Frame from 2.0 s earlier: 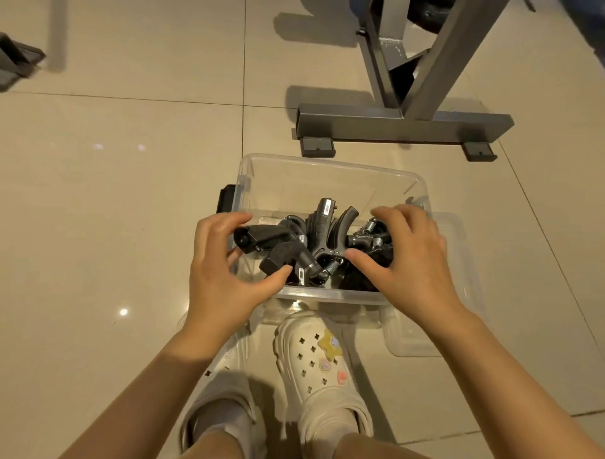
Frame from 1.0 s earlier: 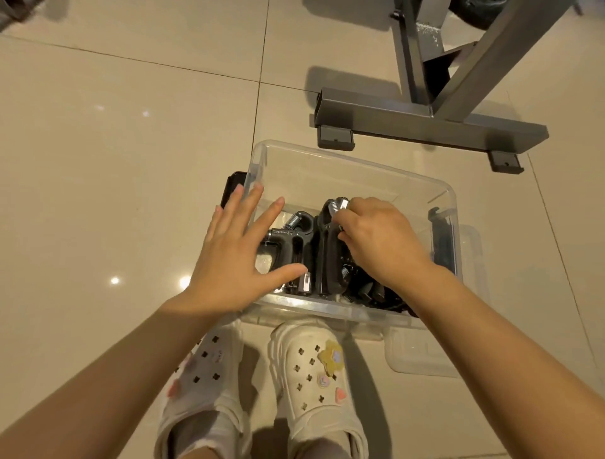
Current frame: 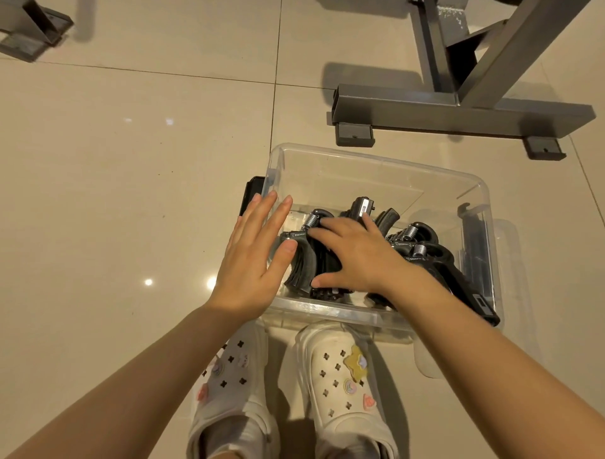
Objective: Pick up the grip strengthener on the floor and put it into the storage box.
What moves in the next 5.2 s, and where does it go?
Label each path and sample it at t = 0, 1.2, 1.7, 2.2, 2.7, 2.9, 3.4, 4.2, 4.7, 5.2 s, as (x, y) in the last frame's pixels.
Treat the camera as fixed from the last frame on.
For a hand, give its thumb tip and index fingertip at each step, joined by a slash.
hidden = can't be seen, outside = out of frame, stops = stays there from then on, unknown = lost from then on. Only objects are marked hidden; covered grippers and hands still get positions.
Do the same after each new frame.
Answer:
left hand: (289, 236)/(285, 194) (290, 239)/(294, 203) (309, 263)/(315, 234) (312, 269)/(312, 243) (314, 265)/(312, 239) stops
right hand: (309, 278)/(306, 224) (311, 274)/(291, 223) (319, 247)/(323, 197) (427, 284)/(430, 251) (408, 268)/(419, 241) (390, 253)/(392, 215) (397, 256)/(404, 236) (395, 258)/(397, 221) (191, 403)/(167, 218) unknown

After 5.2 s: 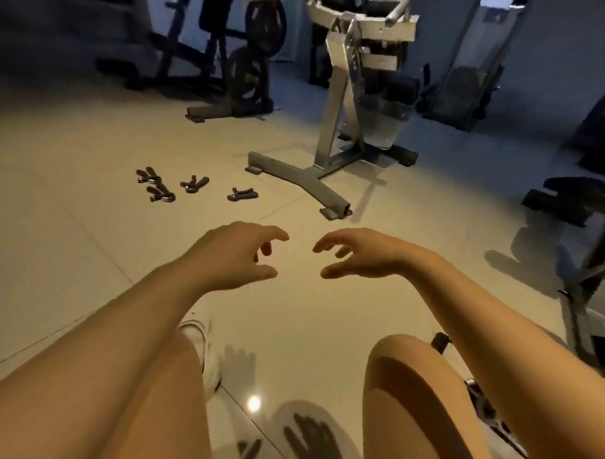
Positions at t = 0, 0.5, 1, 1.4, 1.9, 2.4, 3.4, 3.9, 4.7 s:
black grip strengthener: (242, 195) (242, 195) (242, 195) (242, 195) (242, 195) (242, 195) (236, 197) (235, 202) (231, 178)
black grip strengthener: (194, 185) (194, 185) (194, 185) (194, 185) (194, 185) (194, 185) (194, 192) (202, 198) (206, 177)
left hand: (286, 267)/(294, 233) (195, 221)/(193, 211) (178, 181)/(175, 175) (191, 139)/(189, 134) (174, 123)/(175, 122) (185, 154)/(185, 154) (196, 195)/(196, 187) (201, 201)/(204, 188) (209, 174)/(211, 168)
right hand: (318, 269)/(310, 248) (247, 231)/(241, 205) (230, 194)/(225, 178) (215, 159)/(210, 146) (196, 155)/(194, 146) (219, 174)/(220, 169) (238, 199)/(243, 193) (238, 209)/(242, 199) (231, 181)/(233, 171)

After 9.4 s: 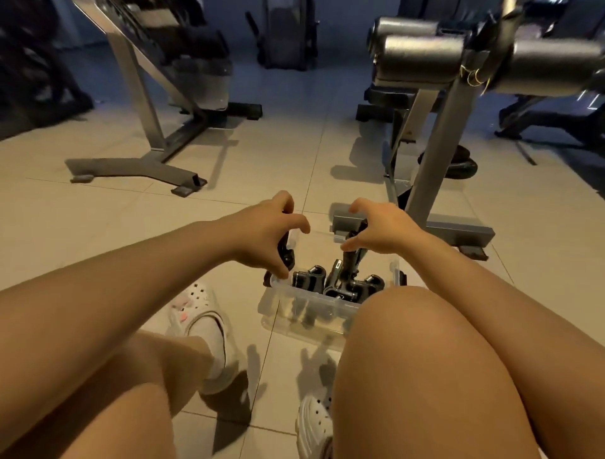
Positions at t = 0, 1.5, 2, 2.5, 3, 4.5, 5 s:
black grip strengthener: (352, 252) (328, 244) (327, 250) stops
black grip strengthener: (285, 253) (301, 256) (301, 256) (300, 257) (301, 257) (312, 251) (308, 273)
left hand: (293, 275)/(312, 227) (309, 257)/(298, 238) (309, 257)/(296, 239) (309, 258)/(295, 241) (309, 257)/(296, 241) (317, 263)/(306, 233) (308, 281)/(298, 269)
right hand: (340, 245)/(348, 210) (332, 246)/(344, 245) (332, 296)/(328, 262) (329, 302)/(325, 272) (351, 291)/(359, 278) (316, 269)/(317, 237) (316, 279)/(312, 257)

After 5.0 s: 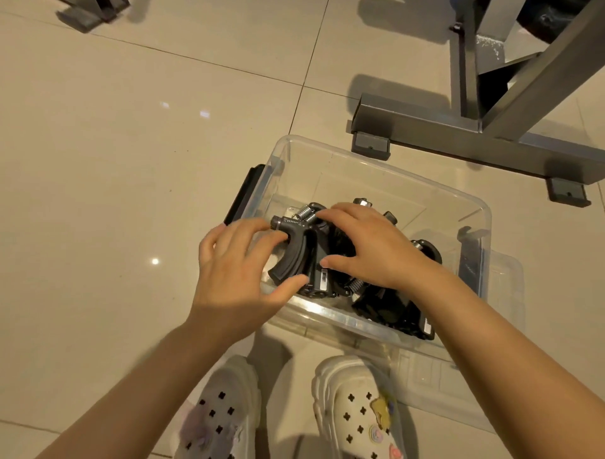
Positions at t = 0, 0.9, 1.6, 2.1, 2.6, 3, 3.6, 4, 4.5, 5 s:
left hand: (302, 275)/(283, 236) (290, 287)/(278, 213) unknown

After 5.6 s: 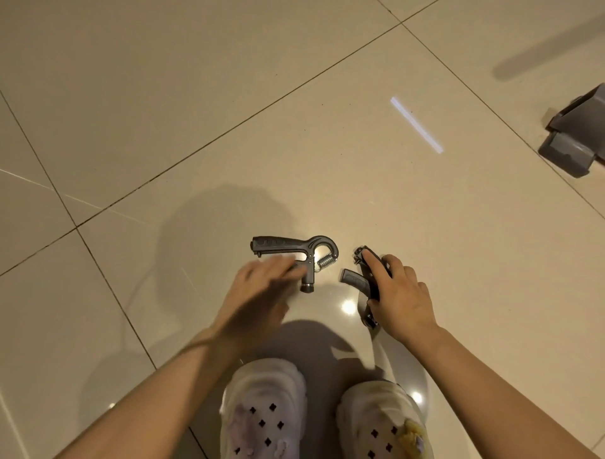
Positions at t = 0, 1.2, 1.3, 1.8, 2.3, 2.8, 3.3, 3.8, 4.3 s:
black grip strengthener: (366, 286) (384, 281) (395, 288) hidden hidden hidden hidden hidden hidden
black grip strengthener: (301, 257) (292, 286) (303, 286) hidden hidden hidden hidden hidden hidden
left hand: (290, 305)/(300, 268) (305, 314)/(313, 247) (319, 330)/(323, 240) unknown
right hand: (375, 296)/(368, 246) (392, 293)/(394, 220) (411, 313)/(420, 221) unknown

